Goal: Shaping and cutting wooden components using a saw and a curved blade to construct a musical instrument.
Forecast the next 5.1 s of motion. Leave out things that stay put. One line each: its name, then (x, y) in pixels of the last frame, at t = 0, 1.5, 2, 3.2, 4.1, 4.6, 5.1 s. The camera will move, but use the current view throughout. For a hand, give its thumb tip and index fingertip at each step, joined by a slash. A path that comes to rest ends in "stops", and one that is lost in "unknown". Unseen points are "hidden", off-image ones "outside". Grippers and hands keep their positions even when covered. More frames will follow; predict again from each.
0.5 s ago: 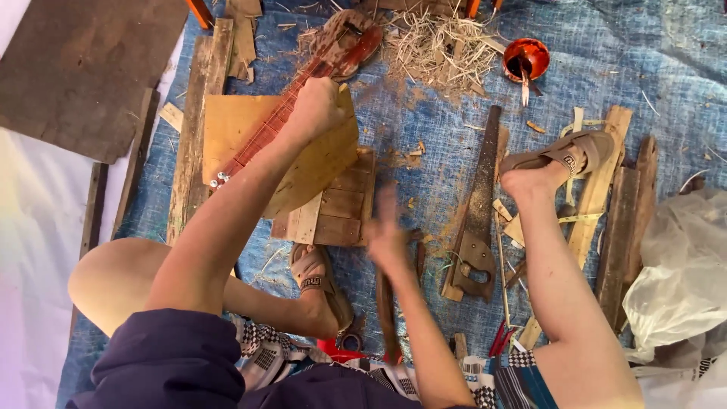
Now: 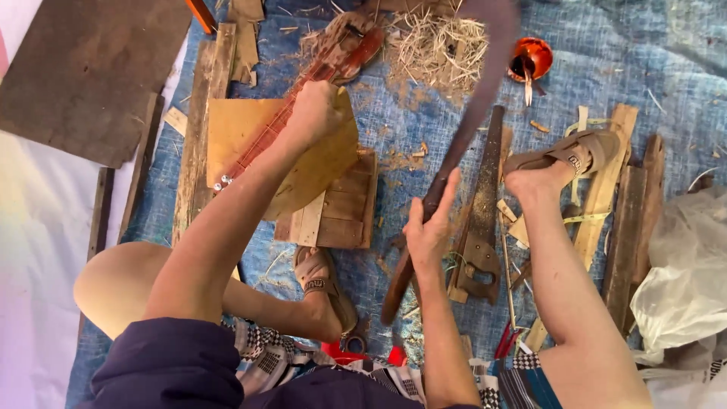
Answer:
curved blade with long wooden handle: (452, 165) (387, 222) (380, 230) (457, 170) (402, 204) (373, 224) (411, 219)
rounded plywood panel: (320, 159) (337, 154) (342, 157) (325, 157) (318, 172) (315, 152) (313, 163)
left hand: (338, 108)/(337, 106) (353, 110)/(353, 104) (358, 110)/(355, 99) (342, 112)/(340, 105) (340, 114)/(335, 104) (335, 111)/(337, 96) (365, 166)/(371, 158)
right hand: (410, 202)/(444, 171) (384, 230)/(396, 196) (373, 240)/(384, 203) (421, 205)/(459, 173) (392, 220)/(413, 182) (367, 246)/(374, 203) (395, 231)/(418, 198)

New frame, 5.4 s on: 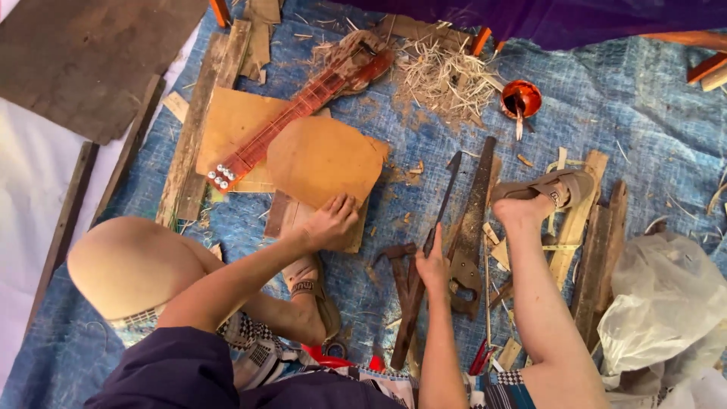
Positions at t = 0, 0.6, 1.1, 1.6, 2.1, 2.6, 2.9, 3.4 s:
curved blade with long wooden handle: (432, 241) (405, 271) (393, 252) (417, 239) (423, 239) (423, 235) (425, 229) (420, 236)
rounded plywood panel: (324, 165) (336, 208) stops
left hand: (352, 222)/(356, 206) (359, 264)/(369, 254) (394, 294)/(388, 280) (402, 287)/(399, 253) (397, 289)/(394, 256) stops
right hand: (421, 251)/(439, 229) (553, 192)/(533, 188) (559, 194)/(545, 189) (560, 200)/(525, 188) (547, 187)/(519, 183) (563, 187)/(529, 182) (560, 174)/(525, 176) (562, 189)/(530, 180)

